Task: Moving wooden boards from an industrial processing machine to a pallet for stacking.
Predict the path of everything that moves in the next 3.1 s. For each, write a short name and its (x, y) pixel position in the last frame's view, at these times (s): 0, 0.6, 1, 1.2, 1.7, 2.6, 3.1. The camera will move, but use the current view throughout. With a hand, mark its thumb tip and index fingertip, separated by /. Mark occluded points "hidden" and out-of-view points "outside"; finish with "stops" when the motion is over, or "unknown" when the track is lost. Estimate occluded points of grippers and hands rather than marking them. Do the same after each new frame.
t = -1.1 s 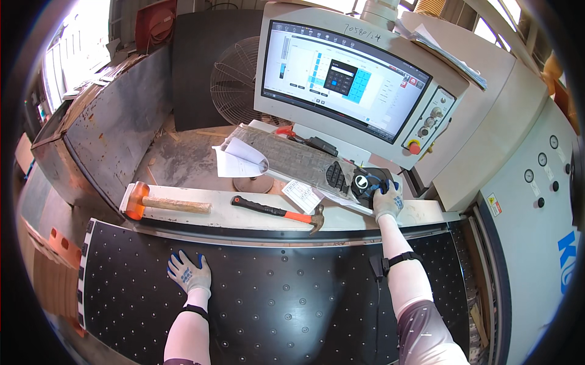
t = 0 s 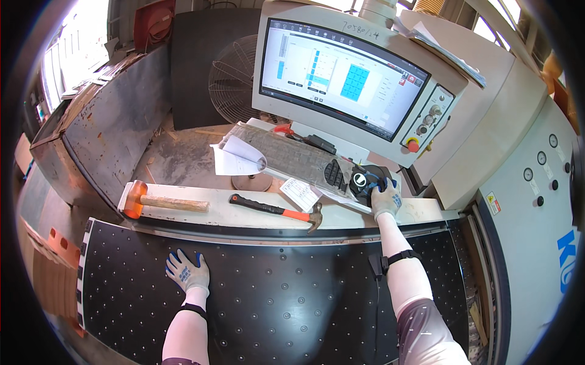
black computer mouse: (382, 185) (382, 185) (382, 185) (382, 184) (382, 185) (383, 183) (380, 198)
right hand: (377, 186)/(387, 179) (377, 186)/(387, 179) (377, 186)/(387, 179) (378, 187)/(388, 179) (378, 187)/(389, 178) (376, 185)/(389, 176) (411, 313)/(406, 302)

